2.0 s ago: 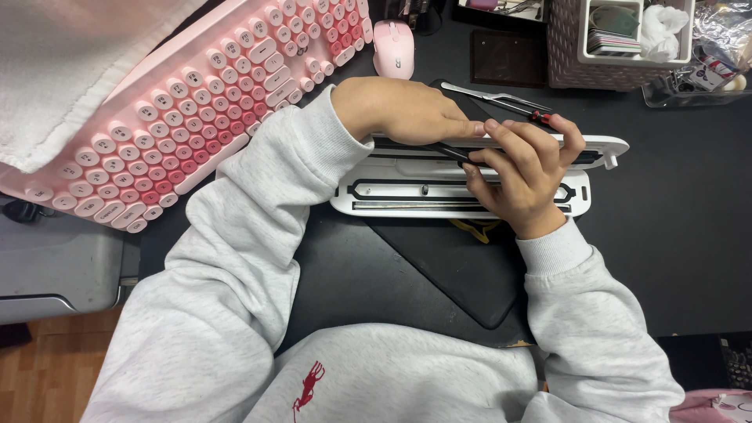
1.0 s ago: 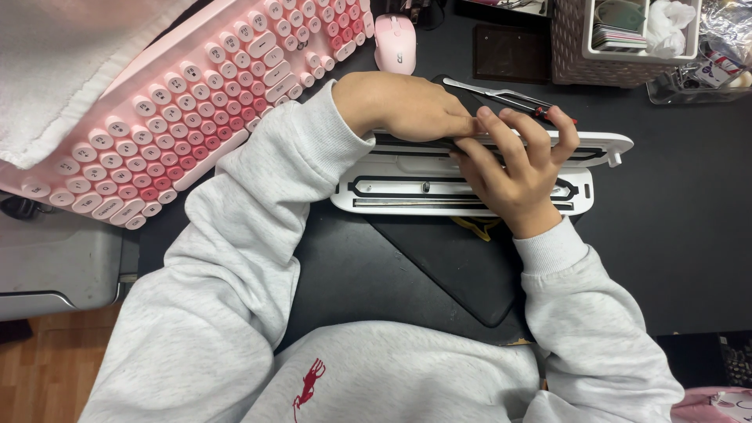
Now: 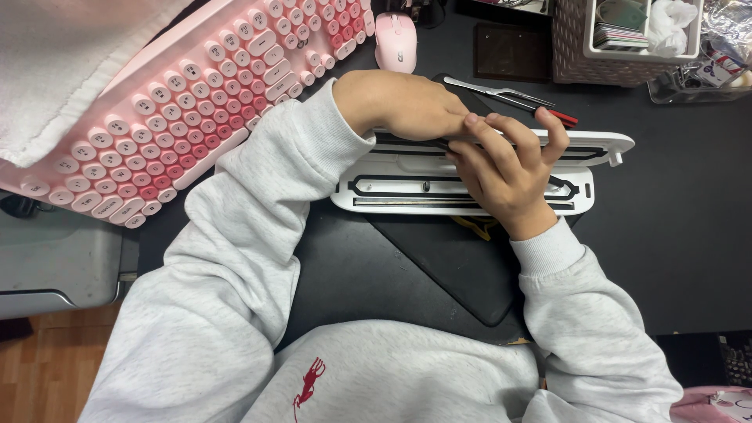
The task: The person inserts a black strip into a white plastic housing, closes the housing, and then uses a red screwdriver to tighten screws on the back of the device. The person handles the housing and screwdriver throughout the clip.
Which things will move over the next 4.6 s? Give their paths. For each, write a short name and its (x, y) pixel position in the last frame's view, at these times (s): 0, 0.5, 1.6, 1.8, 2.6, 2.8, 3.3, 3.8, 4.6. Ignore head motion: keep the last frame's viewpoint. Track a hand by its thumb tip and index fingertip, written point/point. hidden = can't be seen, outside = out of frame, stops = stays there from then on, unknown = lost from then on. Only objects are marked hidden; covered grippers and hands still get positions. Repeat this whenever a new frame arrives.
black strip: (448, 149) (447, 149) (440, 149) (439, 149) (439, 155) (439, 156) (441, 160) stops
left hand: (470, 124)/(452, 147) (478, 126)/(462, 144) (465, 128)/(438, 146) (469, 130)/(443, 149) (476, 126)/(466, 147) (483, 126)/(462, 148) (483, 127)/(472, 142) stops
right hand: (454, 144)/(459, 139) (453, 148)/(457, 141) (448, 144)/(451, 139) (444, 145)/(450, 141) (440, 156)/(447, 147) (439, 158)/(445, 147) stops

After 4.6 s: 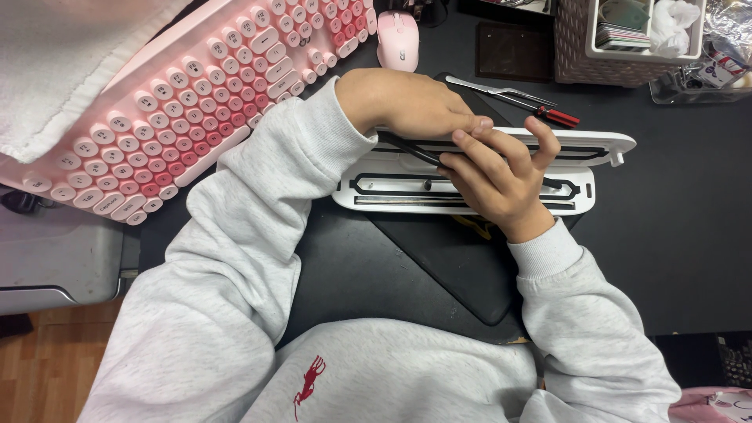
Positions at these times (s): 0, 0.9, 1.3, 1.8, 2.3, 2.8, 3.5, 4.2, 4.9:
black strip: (444, 165) (450, 191) (556, 184) (677, 66) (573, 92) (557, 85) (559, 92) (552, 93) (552, 93)
left hand: (489, 125)/(472, 138) (493, 124)/(475, 137) (494, 129)/(477, 136) (492, 169)/(457, 156) (482, 200)/(456, 160) (463, 214)/(457, 164) (456, 216)/(457, 162) (443, 201)/(453, 156) (444, 204)/(457, 148)
right hand: (440, 162)/(445, 151) (462, 182)/(462, 174) (583, 176)/(569, 155) (688, 108)/(683, 72) (599, 94)/(572, 83) (572, 83)/(563, 84) (575, 97)/(570, 92) (546, 131)/(574, 115) (568, 110)/(583, 104)

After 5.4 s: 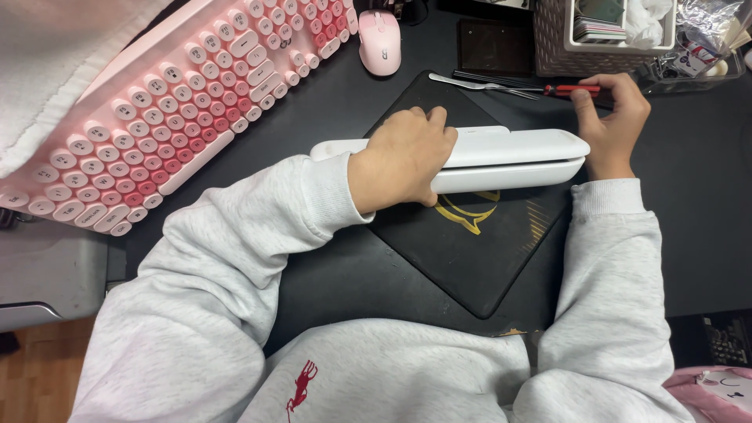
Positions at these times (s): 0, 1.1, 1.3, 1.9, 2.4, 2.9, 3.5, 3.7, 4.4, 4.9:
white plastic housing: (452, 162) (442, 160) (442, 152) (438, 151) (437, 152) (433, 159) (412, 179) (405, 184) (407, 185) (402, 190)
red-handled screwdriver: (548, 89) (579, 88) (578, 87) (587, 86) (608, 87) (630, 86) (608, 111) (581, 119) (564, 124) (558, 131)
left hand: (431, 202)/(436, 146) (421, 176)/(418, 152) (419, 163)/(430, 146) (430, 156)/(434, 154) (426, 154)/(441, 139) (440, 204)/(473, 113) (399, 230)/(441, 147) (387, 236)/(432, 152) (520, 134)/(523, 141) (521, 147)/(517, 153)
right hand: (581, 86)/(585, 85) (628, 73)/(619, 81) (625, 72)/(617, 81) (638, 71)/(627, 80) (664, 75)/(647, 80) (679, 83)/(675, 69) (659, 106)/(682, 58) (625, 110)/(640, 62) (574, 126)/(617, 87) (566, 131)/(596, 105)

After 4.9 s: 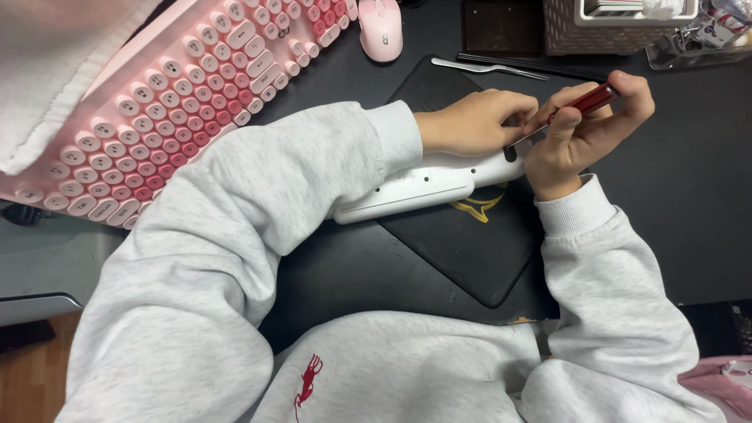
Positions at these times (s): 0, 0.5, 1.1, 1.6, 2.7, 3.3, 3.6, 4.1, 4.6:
red-handled screwdriver: (564, 113) (571, 119) (561, 120) (557, 124) (555, 113) (560, 116) (559, 120) (557, 110) (548, 121)
left hand: (528, 131)/(524, 138) (521, 128)/(517, 144) (505, 149)/(508, 146) (507, 150)/(514, 144) (513, 154)/(510, 147) (498, 156)/(509, 148) (495, 157)/(501, 145) (506, 154)/(514, 153) (514, 152)/(522, 158)
right hand: (573, 112)/(605, 83) (579, 109)/(612, 87) (585, 116)/(604, 82) (576, 128)/(601, 97) (563, 108)/(570, 89) (617, 91)/(566, 126) (612, 87)/(567, 133) (576, 111)/(577, 70) (549, 115)/(586, 67)

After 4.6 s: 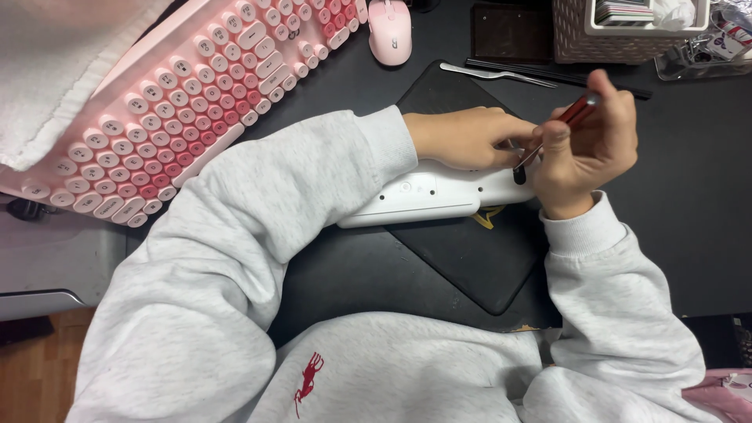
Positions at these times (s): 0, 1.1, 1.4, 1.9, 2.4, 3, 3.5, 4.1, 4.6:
red-handled screwdriver: (557, 128) (573, 142) (570, 134) (578, 138) (576, 132) (572, 136) (574, 135) (567, 134) (568, 137)
left hand: (521, 158)/(529, 164) (519, 179)/(516, 172) (520, 179)/(513, 170) (522, 180)/(517, 168) (520, 180)/(515, 170) (523, 181)/(526, 170) (522, 183)/(515, 170) stops
right hand: (558, 122)/(597, 75) (572, 141)/(611, 106) (576, 123)/(615, 81) (612, 128)/(630, 95) (579, 127)/(620, 93) (600, 134)/(618, 94) (578, 125)/(620, 93) (597, 125)/(629, 83) (599, 137)/(618, 94)

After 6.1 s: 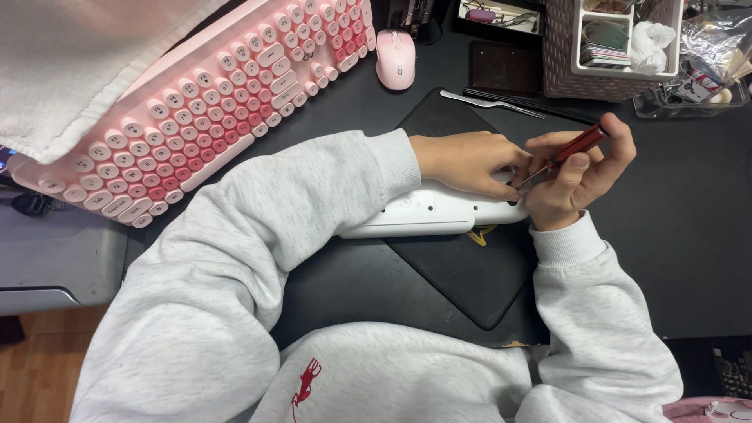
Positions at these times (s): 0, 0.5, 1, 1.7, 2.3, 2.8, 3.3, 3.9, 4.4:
left hand: (517, 202)/(517, 189) (516, 200)/(514, 187) (518, 201)/(518, 189) (517, 201)/(511, 188) (517, 200)/(516, 189) (518, 202)/(519, 189) (517, 201)/(511, 187) (511, 203)/(516, 188) (506, 215)/(521, 187)
right hand: (584, 156)/(602, 121) (556, 145)/(613, 110) (579, 154)/(615, 114) (560, 151)/(604, 123) (576, 151)/(613, 118) (586, 162)/(608, 128) (565, 145)/(620, 113) (593, 156)/(622, 119) (565, 164)/(608, 129)

